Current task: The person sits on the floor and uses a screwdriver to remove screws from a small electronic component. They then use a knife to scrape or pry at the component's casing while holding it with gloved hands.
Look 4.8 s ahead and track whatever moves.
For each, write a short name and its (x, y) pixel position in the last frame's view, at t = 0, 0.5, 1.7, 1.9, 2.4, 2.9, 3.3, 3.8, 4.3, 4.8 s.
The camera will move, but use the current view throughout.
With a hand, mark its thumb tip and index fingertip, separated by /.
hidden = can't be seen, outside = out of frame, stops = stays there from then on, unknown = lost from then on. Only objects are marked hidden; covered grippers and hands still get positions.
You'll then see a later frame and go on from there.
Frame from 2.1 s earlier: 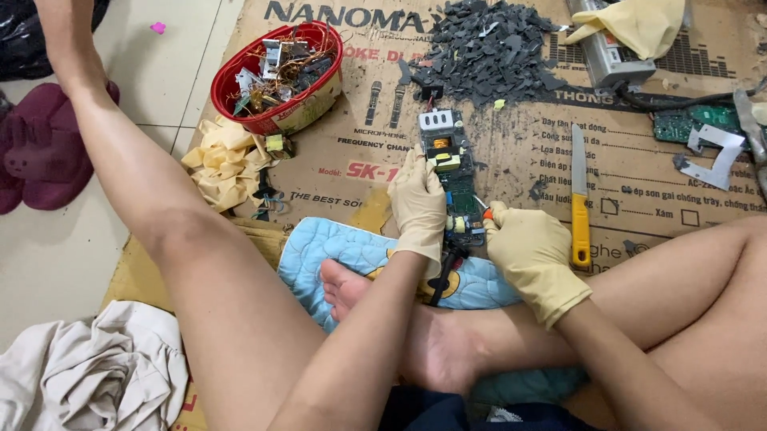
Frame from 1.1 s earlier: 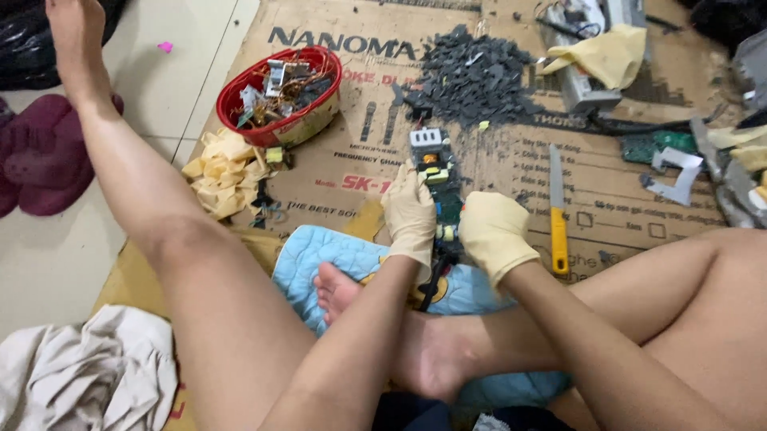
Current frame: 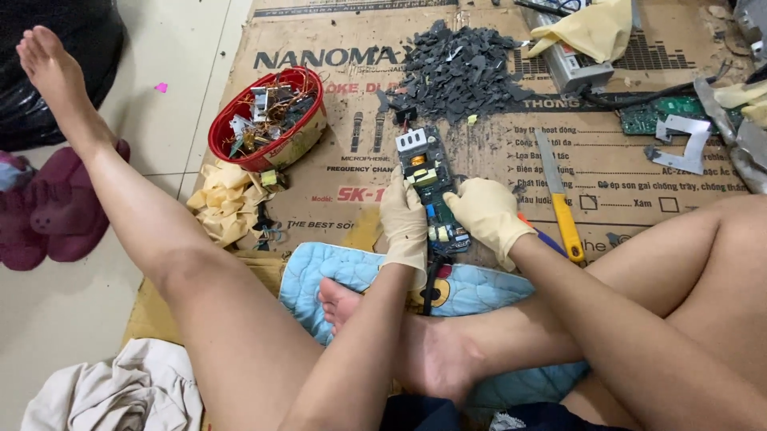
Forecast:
green circuit board with black cable: (431, 192) (432, 190) (431, 191) (431, 192) (431, 190) (429, 189) (428, 188) (421, 180) (422, 136) (404, 189)
yellow-handled knife: (560, 198) (560, 198) (560, 198) (560, 198) (560, 198) (560, 198) (560, 198) (560, 198) (594, 196) (580, 205)
left hand: (409, 187)/(401, 163) (408, 187)/(401, 166) (408, 188)/(397, 165) (408, 188)/(399, 164) (406, 187)/(397, 165) (406, 186)/(397, 163) (403, 180)/(397, 160) (428, 168)/(409, 192) (440, 181)/(416, 181) (391, 192)/(386, 205)
right hand: (445, 196)/(461, 205) (452, 193)/(457, 198) (447, 205)/(461, 213) (454, 195)/(463, 219) (451, 205)/(457, 211) (446, 200)/(461, 215) (455, 200)/(462, 203) (439, 184)/(448, 185) (539, 184)/(545, 191) (553, 191)/(568, 195)

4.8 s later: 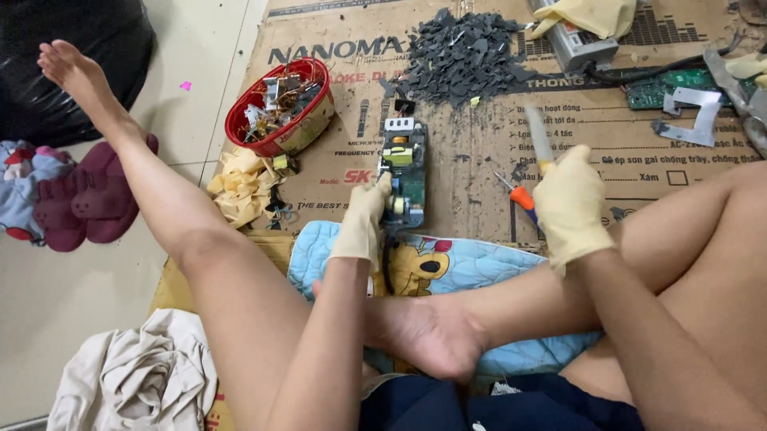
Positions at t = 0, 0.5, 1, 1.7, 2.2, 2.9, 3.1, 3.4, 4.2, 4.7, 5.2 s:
yellow-handled knife: (545, 162) (468, 211) (461, 224) (462, 214) (461, 214) (454, 218) (457, 217) (456, 222) (467, 182) (465, 183) (459, 206)
right hand: (546, 164)/(561, 167) (476, 222)/(466, 199) (468, 239)/(452, 217) (470, 230)/(460, 212) (460, 221)/(463, 232) (461, 214)/(468, 249) (463, 216)/(470, 248) (461, 224)/(473, 253) (468, 184)/(484, 190) (462, 188)/(482, 192) (458, 202)/(483, 225)

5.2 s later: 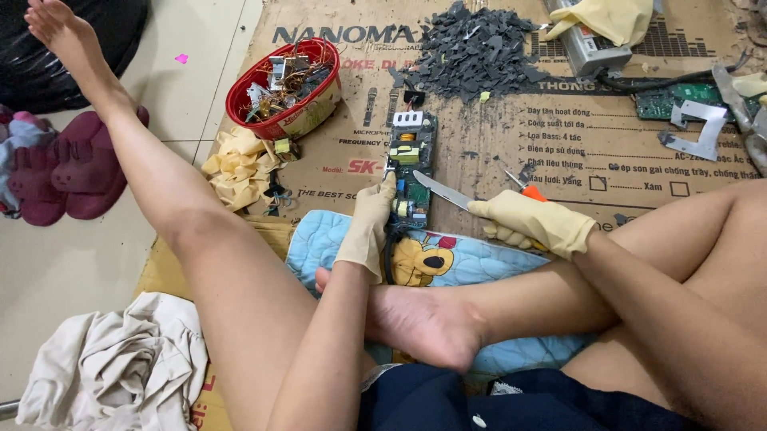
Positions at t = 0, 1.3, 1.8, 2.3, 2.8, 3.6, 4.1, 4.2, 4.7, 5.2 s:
yellow-handled knife: (472, 206) (496, 196) (474, 214) (483, 205) (493, 194) (464, 199) (461, 197) (462, 197) (461, 202) (454, 204)
left hand: (388, 174)/(394, 195) (393, 174)/(398, 197) (395, 175)/(400, 193) (396, 172)/(402, 190) (397, 173)/(401, 191) (397, 176)/(407, 201) (396, 175)/(407, 201) (397, 175)/(408, 202) (403, 177)/(412, 199) (407, 178)/(411, 195)
right hand: (473, 202)/(498, 227) (500, 198)/(503, 218) (477, 220)/(490, 229) (483, 208)/(499, 221) (482, 196)/(506, 213) (462, 198)/(461, 192) (457, 201)/(463, 183) (456, 201)/(463, 183) (457, 203)/(461, 192) (447, 204)/(444, 204)

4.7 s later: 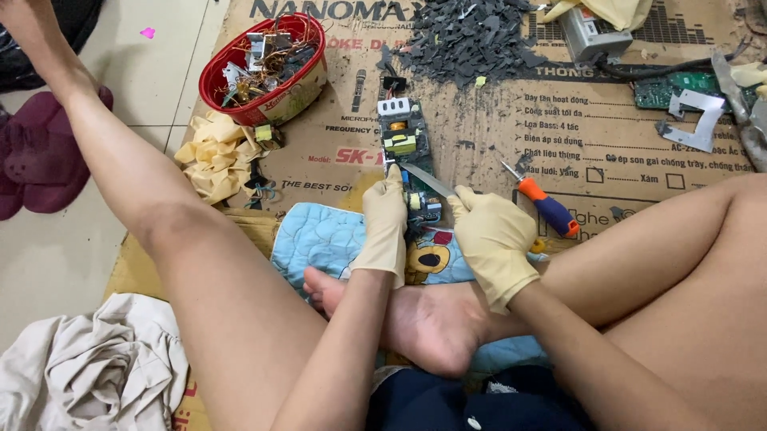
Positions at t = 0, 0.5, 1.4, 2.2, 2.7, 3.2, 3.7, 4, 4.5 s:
green circuit board with black cable: (409, 159) (409, 160) (410, 160) (391, 157) (395, 162) (393, 160) (392, 156) stops
yellow-handled knife: (455, 198) (448, 199) (476, 191) (465, 168) (480, 159) (512, 172) (516, 191) stops
left hand: (394, 168)/(402, 191) (398, 169)/(401, 187) (402, 174)/(405, 190) (388, 171)/(394, 186) (394, 176)/(395, 190) (390, 173)/(393, 191) (392, 171)/(397, 180) (396, 165)/(381, 172) (391, 165)/(382, 172)
right hand: (452, 198)/(455, 186) (441, 200)/(438, 198) (478, 183)/(481, 189) (469, 169)/(465, 151) (469, 161)/(475, 144) (525, 189)/(533, 160) (532, 288)/(530, 278) (525, 353)/(526, 341) (519, 341)/(521, 328)

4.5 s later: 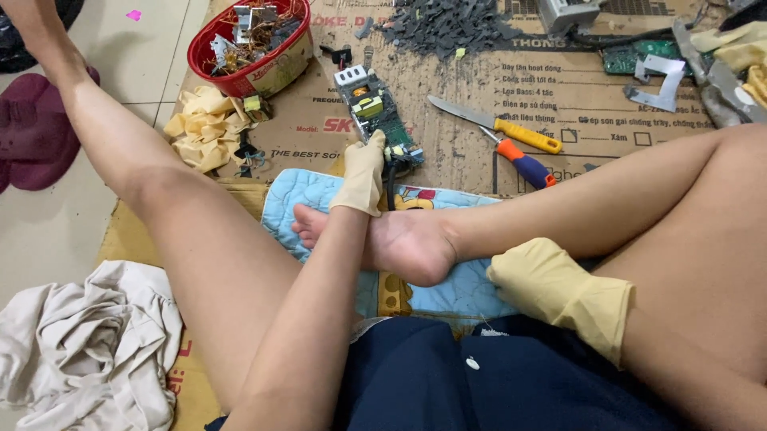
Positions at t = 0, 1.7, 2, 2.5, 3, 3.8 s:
green circuit board with black cable: (376, 119) (274, 39) (275, 57) (270, 81) (260, 78) (273, 91)
left hand: (376, 131)/(367, 141) (266, 55)/(285, 63) (269, 79)/(287, 83) (266, 83)/(287, 103) (255, 90)/(274, 100) (278, 101)/(284, 111)
right hand: (501, 285)/(503, 275) (475, 190)/(456, 168) (512, 135)/(474, 171) (605, 125)/(596, 125) (429, 222)/(438, 276) (453, 112)/(436, 105)

